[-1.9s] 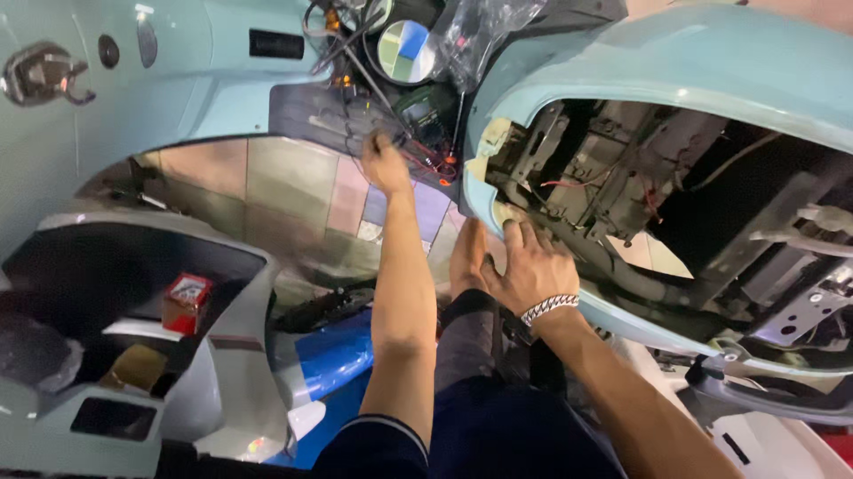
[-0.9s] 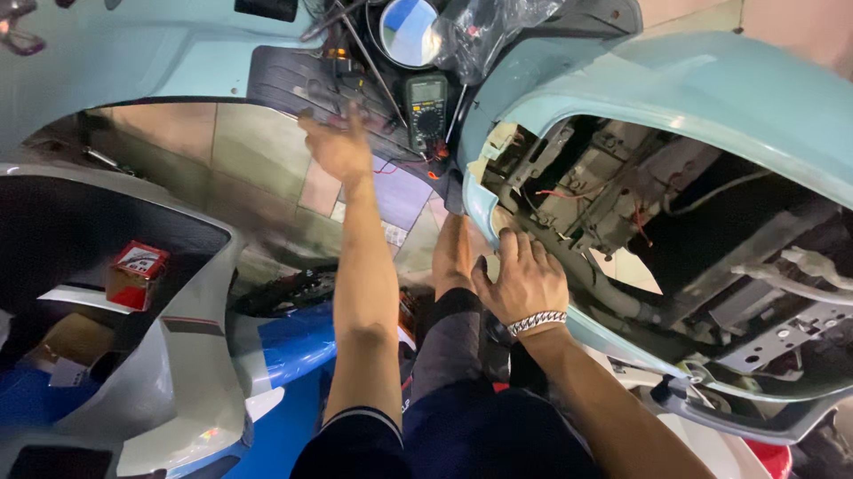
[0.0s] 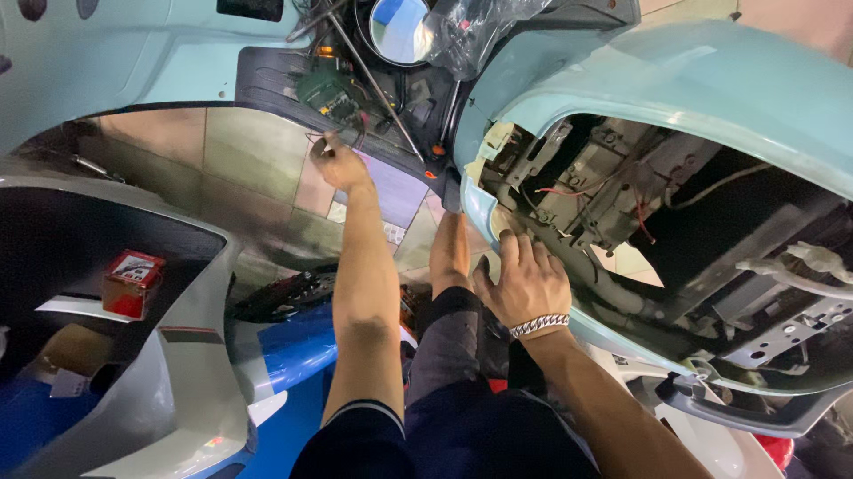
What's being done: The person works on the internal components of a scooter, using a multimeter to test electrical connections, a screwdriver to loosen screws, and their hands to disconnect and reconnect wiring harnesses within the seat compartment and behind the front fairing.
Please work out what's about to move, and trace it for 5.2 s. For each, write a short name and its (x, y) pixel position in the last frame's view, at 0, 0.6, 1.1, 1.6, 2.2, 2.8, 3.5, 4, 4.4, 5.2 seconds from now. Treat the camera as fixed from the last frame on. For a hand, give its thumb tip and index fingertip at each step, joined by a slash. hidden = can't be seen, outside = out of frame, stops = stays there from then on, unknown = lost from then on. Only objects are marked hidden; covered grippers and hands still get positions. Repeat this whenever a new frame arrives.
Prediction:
green digital multimeter with test leads: (327, 96) (320, 139) stops
screwdriver with orange and black handle: (446, 122) (446, 122) (446, 122) (445, 131) outside outside outside outside (580, 324) (548, 183)
left hand: (333, 129)/(334, 134) (394, 127)/(385, 123) (388, 136)/(395, 136) (445, 157)/(428, 153) (472, 361)/(475, 346) (721, 423)/(728, 417) (730, 427)/(704, 425) (633, 359)/(607, 355) (522, 255)/(512, 249) (523, 188)/(514, 182)
right hand: (478, 268)/(507, 244) (479, 269)/(506, 248) (481, 266)/(506, 247) (477, 266)/(503, 242) (487, 431)/(515, 358) outside outside/(715, 473) (649, 393)/(652, 371) (556, 281)/(551, 259) (707, 448)/(729, 434)

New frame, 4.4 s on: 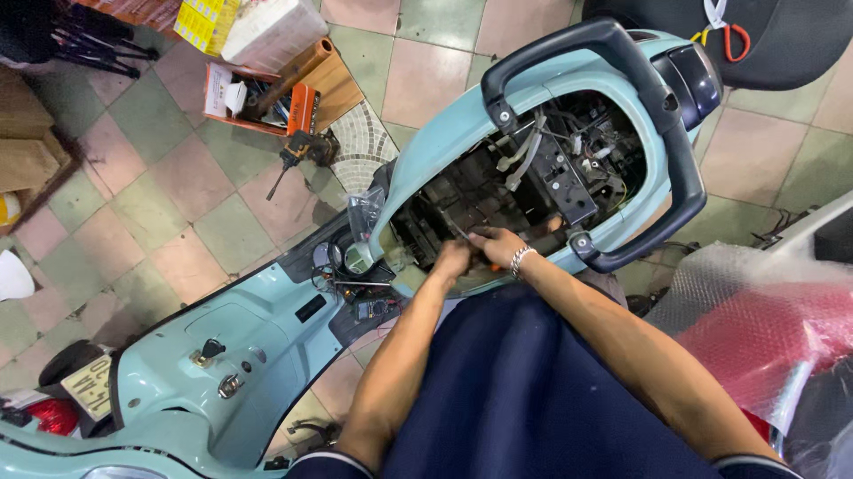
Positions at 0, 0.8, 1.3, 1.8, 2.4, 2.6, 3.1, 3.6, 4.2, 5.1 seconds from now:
screwdriver with orange and black handle: (472, 243) (445, 208) (446, 196) stops
left hand: (478, 244)/(477, 247) (455, 218)/(452, 220) (447, 220)/(451, 218) (531, 182)/(523, 184) (545, 176)/(539, 178) (551, 172)/(545, 173) (588, 150)/(587, 143) (611, 149)/(613, 143) (601, 145)/(599, 145) (599, 145)/(598, 140)
right hand: (475, 238)/(478, 232) (601, 232)/(609, 215) (584, 215)/(619, 163) (588, 209)/(610, 180) (583, 211)/(617, 166) (572, 187)/(592, 178) (564, 187)/(582, 184) (563, 183)/(603, 159) (570, 188)/(585, 174) (564, 211)/(585, 175)

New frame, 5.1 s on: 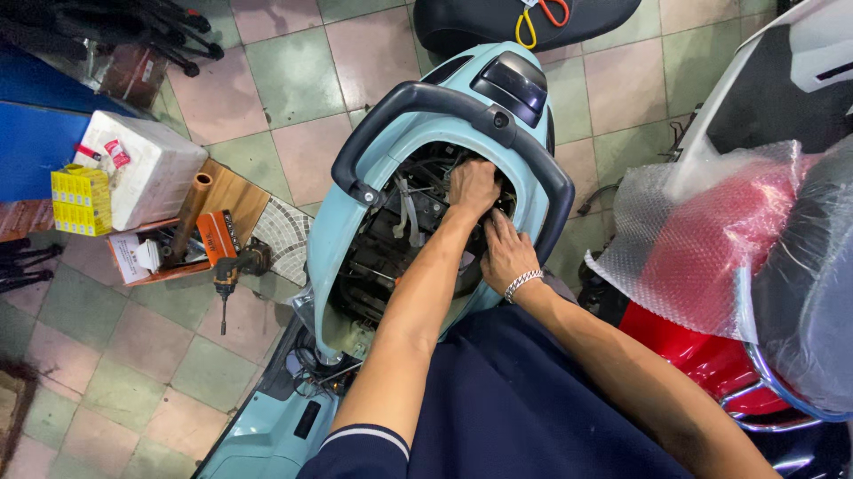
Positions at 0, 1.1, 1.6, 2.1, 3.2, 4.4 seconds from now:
right hand: (487, 259)/(489, 219) (486, 263)/(488, 222) (484, 266)/(488, 225) (488, 249)/(498, 207) (501, 229)/(506, 215) (500, 225)/(509, 205)

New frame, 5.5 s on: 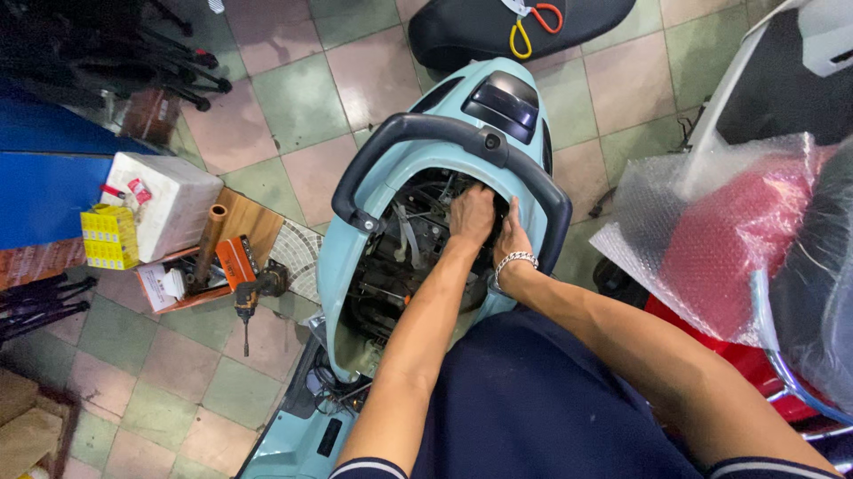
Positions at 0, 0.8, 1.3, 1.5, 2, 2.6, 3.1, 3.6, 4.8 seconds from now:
screwdriver with orange and black handle: (393, 295) (393, 295) (393, 295) (393, 295) (385, 306) (429, 318) (483, 263) (475, 259) (469, 247)
left hand: (487, 200)/(488, 194) (484, 203)/(487, 194) (489, 202)/(487, 193) (482, 232)/(480, 221) (403, 317)/(397, 324) (461, 350)/(463, 336) (514, 245)/(525, 255) (506, 233)/(515, 244) (508, 226)/(521, 229)
right hand: (502, 262)/(505, 239) (499, 259)/(500, 234) (492, 257)/(495, 235) (487, 269)/(483, 238) (472, 372)/(457, 334) (469, 382)/(454, 331) (515, 276)/(530, 261) (502, 261)/(513, 244) (488, 250)/(504, 227)

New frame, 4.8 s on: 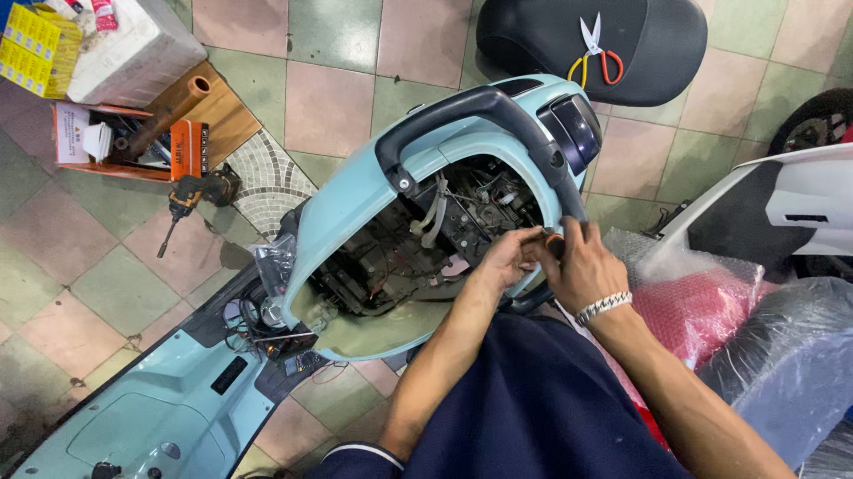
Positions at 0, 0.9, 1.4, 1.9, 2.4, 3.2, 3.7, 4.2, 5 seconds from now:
screwdriver with orange and black handle: (498, 236) (501, 238) (508, 237) (543, 241) (543, 239) (536, 248) stops
right hand: (548, 248)/(570, 231) (542, 256)/(558, 228) (549, 245)/(564, 237) (560, 226)/(575, 246) (557, 259)/(571, 248) (547, 254)/(565, 248) (547, 253)/(560, 247) (550, 259)/(547, 227) (539, 244)/(554, 231)

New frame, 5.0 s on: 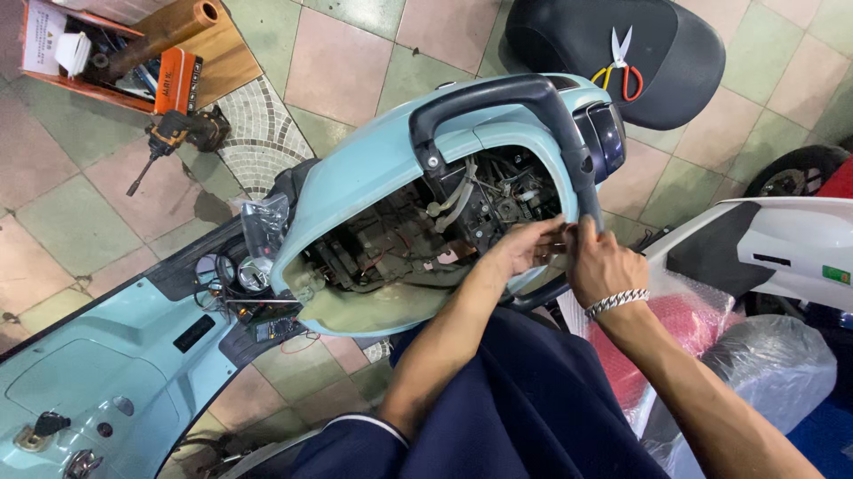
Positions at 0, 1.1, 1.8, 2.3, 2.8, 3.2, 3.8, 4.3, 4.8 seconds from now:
right hand: (568, 241)/(583, 229) (568, 238)/(580, 226) (568, 220)/(585, 237) (559, 227)/(578, 236) (552, 235)/(574, 232) (552, 237)/(575, 231) (549, 234)/(570, 230) (559, 242)/(570, 215) (563, 233)/(575, 220)

